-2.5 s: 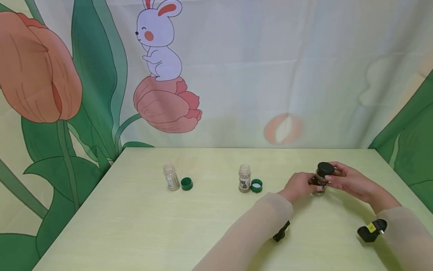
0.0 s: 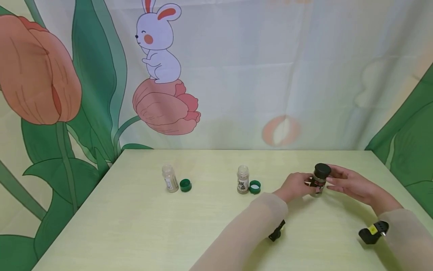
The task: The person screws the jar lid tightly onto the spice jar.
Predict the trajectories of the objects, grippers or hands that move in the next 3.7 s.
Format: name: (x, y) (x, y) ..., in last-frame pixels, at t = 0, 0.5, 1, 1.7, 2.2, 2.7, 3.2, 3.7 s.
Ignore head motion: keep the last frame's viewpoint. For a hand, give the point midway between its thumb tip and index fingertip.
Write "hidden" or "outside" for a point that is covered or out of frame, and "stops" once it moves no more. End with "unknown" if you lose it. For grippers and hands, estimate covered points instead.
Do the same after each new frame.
left hand: (302, 179) (292, 170) (290, 171) (294, 182) (288, 190) (271, 198) (252, 197) (233, 193)
right hand: (307, 169) (315, 168) (319, 170) (318, 178) (312, 189) (303, 198) (284, 203) (263, 202)

